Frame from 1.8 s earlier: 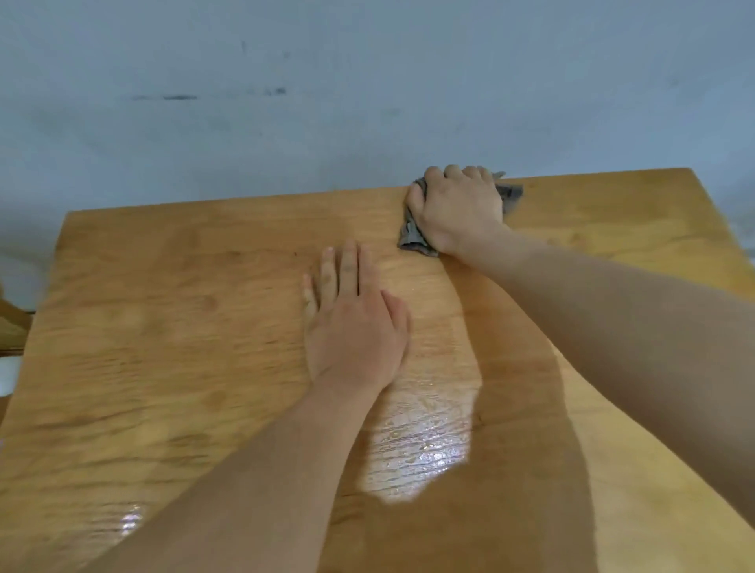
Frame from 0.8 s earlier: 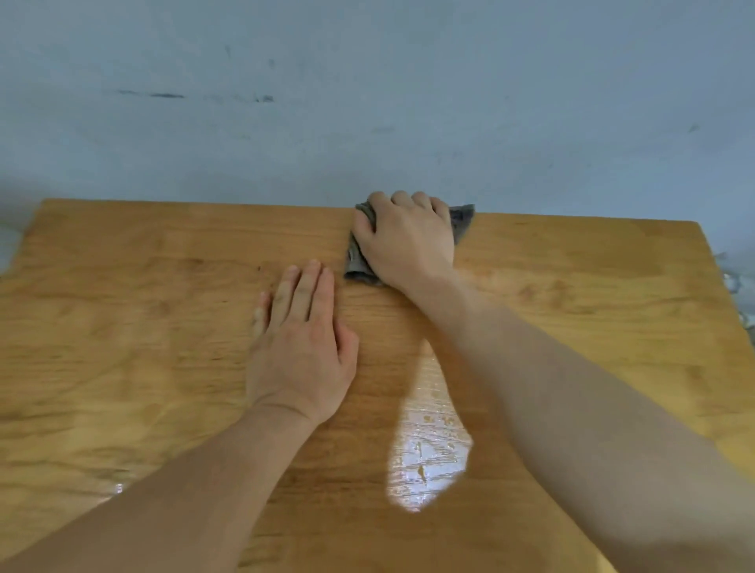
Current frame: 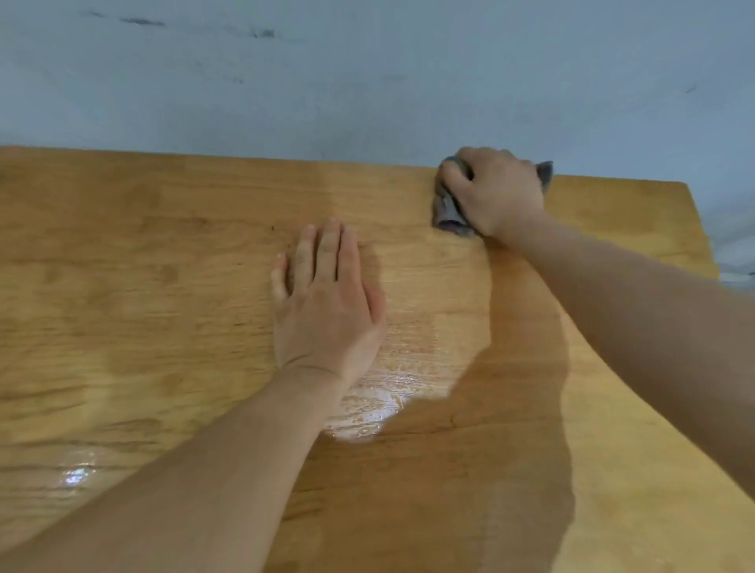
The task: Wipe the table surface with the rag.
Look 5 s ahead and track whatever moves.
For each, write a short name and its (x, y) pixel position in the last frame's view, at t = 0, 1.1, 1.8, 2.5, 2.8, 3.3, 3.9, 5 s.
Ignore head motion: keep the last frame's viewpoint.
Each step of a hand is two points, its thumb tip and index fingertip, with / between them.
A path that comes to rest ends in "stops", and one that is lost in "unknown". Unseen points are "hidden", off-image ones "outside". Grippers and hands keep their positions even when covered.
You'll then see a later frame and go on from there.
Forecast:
gray striped rag: (451, 208) (578, 219) (643, 235) (708, 438) (729, 499) outside outside outside
left hand: (368, 270)/(345, 221) (599, 294)/(576, 241) (604, 288)/(577, 238) (603, 310)/(603, 259) (662, 383)/(664, 329) outside outside outside
right hand: (451, 161)/(462, 179) (599, 173)/(584, 182) (703, 201)/(684, 219) outside/(743, 420) outside outside outside outside

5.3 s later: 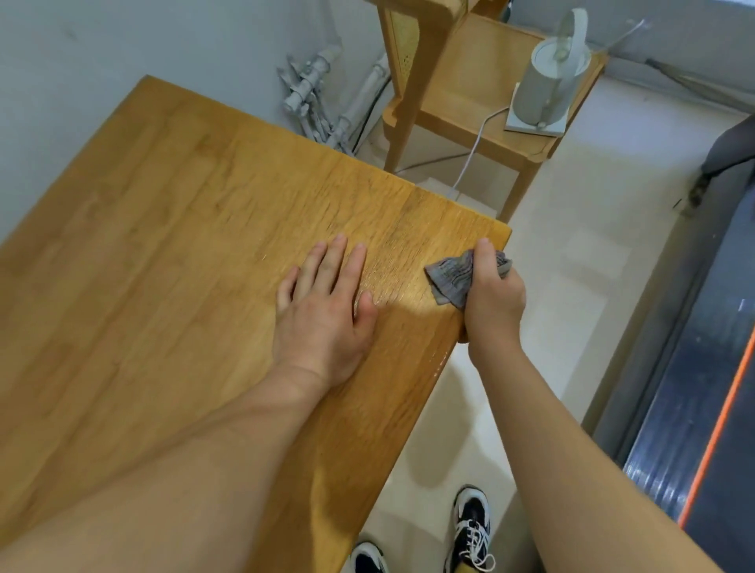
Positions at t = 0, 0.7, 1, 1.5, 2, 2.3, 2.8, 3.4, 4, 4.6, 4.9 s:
gray striped rag: (457, 278) (380, 408) (310, 538) outside outside outside outside outside outside outside outside
left hand: (366, 288)/(356, 242) (315, 392)/(320, 339) (216, 529)/(225, 462) outside outside outside outside outside outside outside outside
right hand: (481, 236)/(464, 267) (414, 394)/(426, 397) (340, 533)/(364, 522) outside outside outside outside outside outside outside outside

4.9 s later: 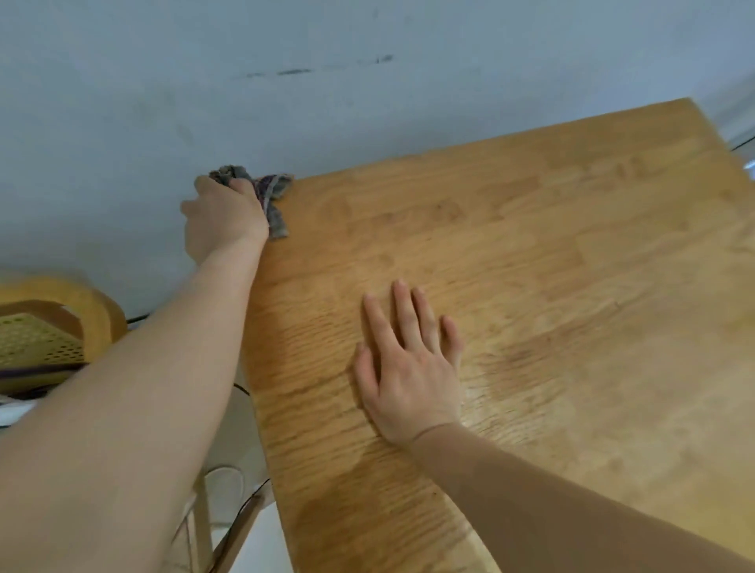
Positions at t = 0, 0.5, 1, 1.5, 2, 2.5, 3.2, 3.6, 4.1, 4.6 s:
gray striped rag: (264, 194) (259, 231) (418, 304) (422, 322) (400, 325) (462, 195) (260, 196) (432, 161) (489, 180) (548, 225)
left hand: (224, 176)/(208, 190) (350, 235)/(320, 191) (409, 286)/(433, 241) (435, 367)/(416, 316) (323, 374)/(304, 338) (319, 308)/(288, 271) (316, 314)/(279, 287) (318, 310)/(281, 280) (314, 310)/(280, 278) (317, 317)/(283, 283)
right hand: (362, 343)/(369, 291) (367, 345)/(371, 299) (472, 362)/(464, 338) (496, 396)/(464, 335) (360, 389)/(341, 341) (422, 222)/(434, 202) (234, 240)/(215, 205) (378, 199)/(376, 161) (474, 208)/(480, 163) (495, 241)/(517, 201)

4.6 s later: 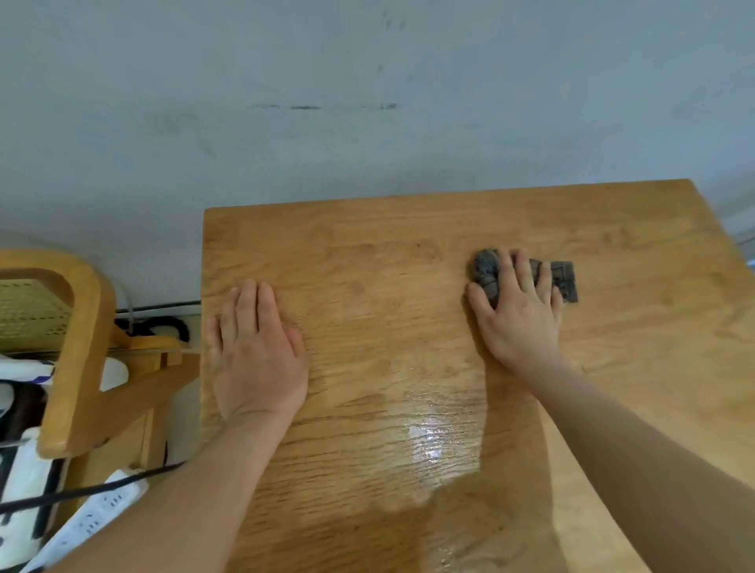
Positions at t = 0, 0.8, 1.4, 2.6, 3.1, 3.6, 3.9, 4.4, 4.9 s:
gray striped rag: (521, 275) (387, 238) (570, 226) (394, 191) (485, 191) (513, 252) (549, 287) (582, 382) (746, 421)
left hand: (281, 324)/(258, 288) (292, 325)/(282, 283) (461, 286)/(427, 247) (448, 293)/(418, 261) (453, 292)/(420, 260) (452, 290)/(423, 257) (447, 292)/(424, 257) (474, 307)/(448, 271) (676, 399)/(648, 348)
right hand: (468, 282)/(496, 248) (356, 259)/(373, 216) (532, 239)/(549, 203) (395, 191)/(396, 190) (455, 216)/(454, 187) (495, 278)/(491, 239) (536, 336)/(512, 298) (582, 443)/(552, 401) (730, 471)/(707, 420)

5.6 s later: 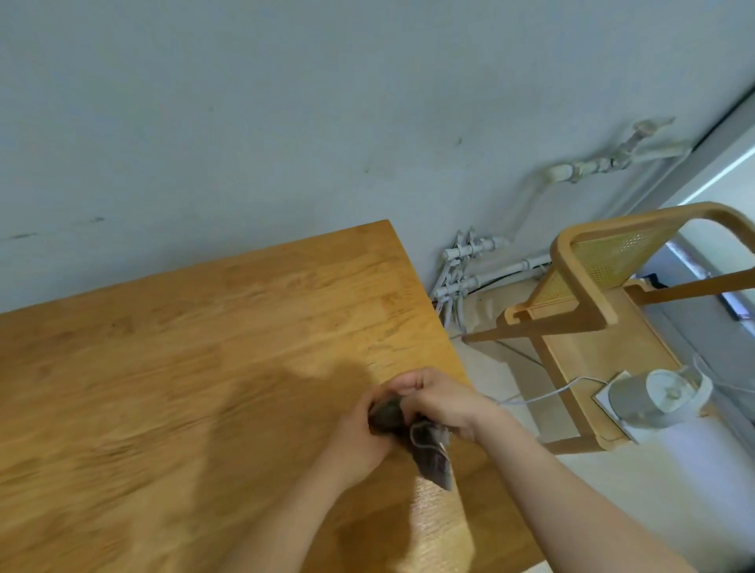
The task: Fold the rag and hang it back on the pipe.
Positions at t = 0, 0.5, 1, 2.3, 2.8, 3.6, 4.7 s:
gray striped rag: (419, 437) (426, 382) outside outside outside (698, 121) (577, 167)
left hand: (394, 432)/(401, 390) (360, 372)/(353, 334) outside outside outside (683, 165)/(677, 163) (551, 181)/(556, 165)
right hand: (409, 411)/(379, 404) (476, 369)/(460, 342) outside/(562, 461) outside outside/(735, 177) (733, 71)/(694, 86) (611, 163)/(609, 160)

